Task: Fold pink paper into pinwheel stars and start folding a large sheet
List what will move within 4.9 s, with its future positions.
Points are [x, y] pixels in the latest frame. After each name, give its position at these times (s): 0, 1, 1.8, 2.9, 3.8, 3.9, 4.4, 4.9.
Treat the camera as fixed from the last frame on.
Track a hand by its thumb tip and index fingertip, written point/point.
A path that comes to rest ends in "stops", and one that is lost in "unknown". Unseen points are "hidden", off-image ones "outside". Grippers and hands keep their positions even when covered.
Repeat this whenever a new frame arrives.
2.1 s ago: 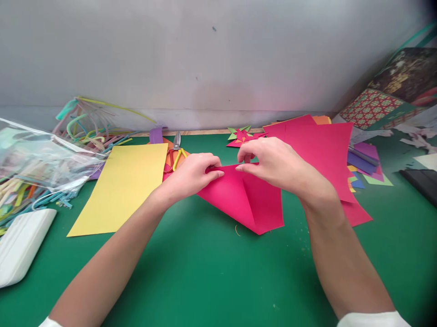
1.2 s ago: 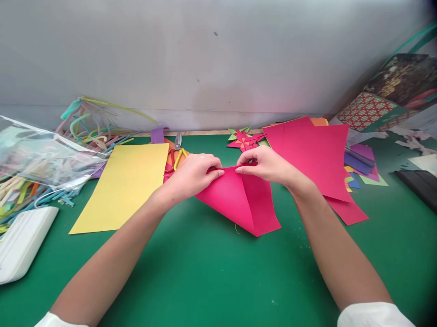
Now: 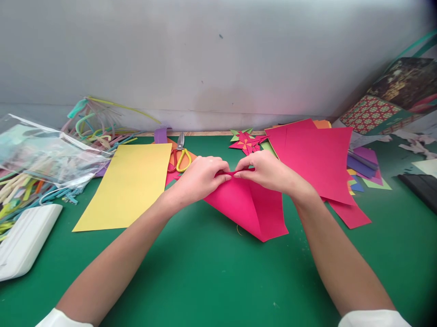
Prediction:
large pink paper sheet with diagonal fold: [249, 201] [249, 200] [254, 178] stops
left hand: [229, 175]/[227, 180] [228, 175]/[228, 179] [210, 150]/[204, 139] [202, 145]/[199, 144] [199, 143]/[196, 140] [199, 143]/[196, 140] [201, 146]/[197, 142] [203, 146]/[199, 145]
right hand: [238, 174]/[236, 179] [238, 172]/[236, 180] [258, 156]/[258, 163] [259, 156]/[256, 160] stops

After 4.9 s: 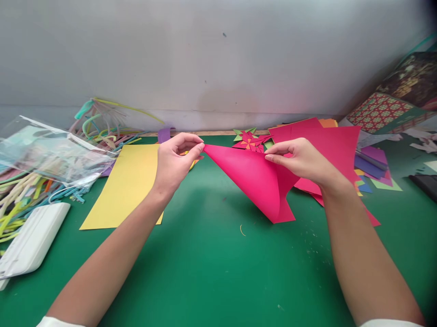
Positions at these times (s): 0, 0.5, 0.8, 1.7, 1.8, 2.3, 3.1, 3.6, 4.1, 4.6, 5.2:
right hand: [267, 157]/[264, 160] [267, 157]/[263, 159] [267, 157]/[263, 159] [266, 158]/[262, 160] [266, 159]/[261, 161] [265, 157]/[262, 160] [266, 156]/[259, 151] [269, 153]/[260, 149] [269, 152]/[266, 154] [270, 152]/[263, 145] [268, 152]/[266, 153]

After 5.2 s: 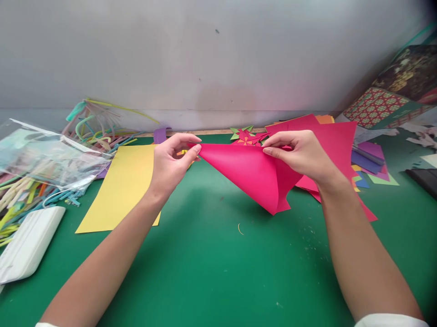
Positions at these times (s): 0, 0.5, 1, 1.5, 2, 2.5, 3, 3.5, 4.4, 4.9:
left hand: [203, 148]/[201, 142] [196, 145]/[195, 133] [203, 146]/[201, 139] [203, 147]/[200, 145] stops

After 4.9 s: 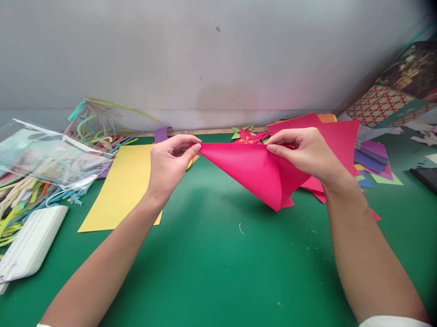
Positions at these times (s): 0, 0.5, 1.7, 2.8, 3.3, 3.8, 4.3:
left hand: [202, 146]/[202, 143] [202, 146]/[201, 144] [202, 147]/[202, 145] [202, 146]/[201, 145] [204, 147]/[201, 141] [191, 139]/[196, 132] [213, 152]/[203, 132]

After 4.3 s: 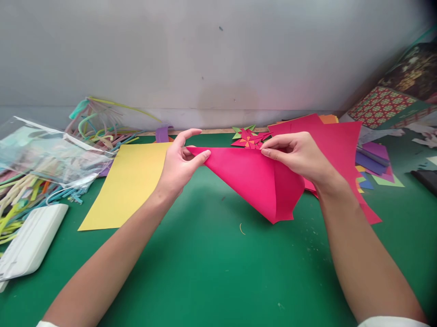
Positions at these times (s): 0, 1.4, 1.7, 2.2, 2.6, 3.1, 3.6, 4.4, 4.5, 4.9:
large pink paper sheet with diagonal fold: [259, 178] [261, 185] [263, 184] [261, 181] [257, 182] [253, 176] [250, 175] [256, 195] stops
left hand: [213, 152]/[203, 132] [207, 154]/[208, 152] [208, 155]/[209, 153] [207, 154]/[208, 151] [207, 155]/[206, 156] [202, 153]/[202, 154] [202, 151]/[202, 152] [209, 172]/[207, 174] [208, 173]/[207, 176] [206, 176]/[205, 179]
right hand: [263, 151]/[260, 153] [258, 155]/[254, 155] [260, 153]/[254, 149] [261, 151]/[254, 149] [257, 155]/[255, 157] [260, 150]/[254, 153] [259, 151]/[254, 153] [245, 169]/[245, 172] [244, 170]/[245, 173] [243, 170]/[237, 171]

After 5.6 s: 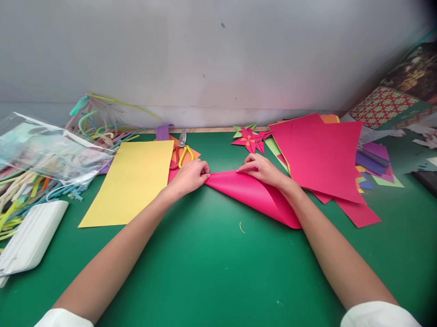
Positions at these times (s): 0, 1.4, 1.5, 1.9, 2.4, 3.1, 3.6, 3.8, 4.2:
left hand: [207, 174]/[207, 176] [229, 199]/[231, 208] [229, 199]/[230, 208] [222, 188]/[233, 185] [220, 210]/[228, 187] [209, 201]/[212, 186] [197, 189]/[197, 180] [216, 200]/[222, 184] [245, 231]/[255, 205]

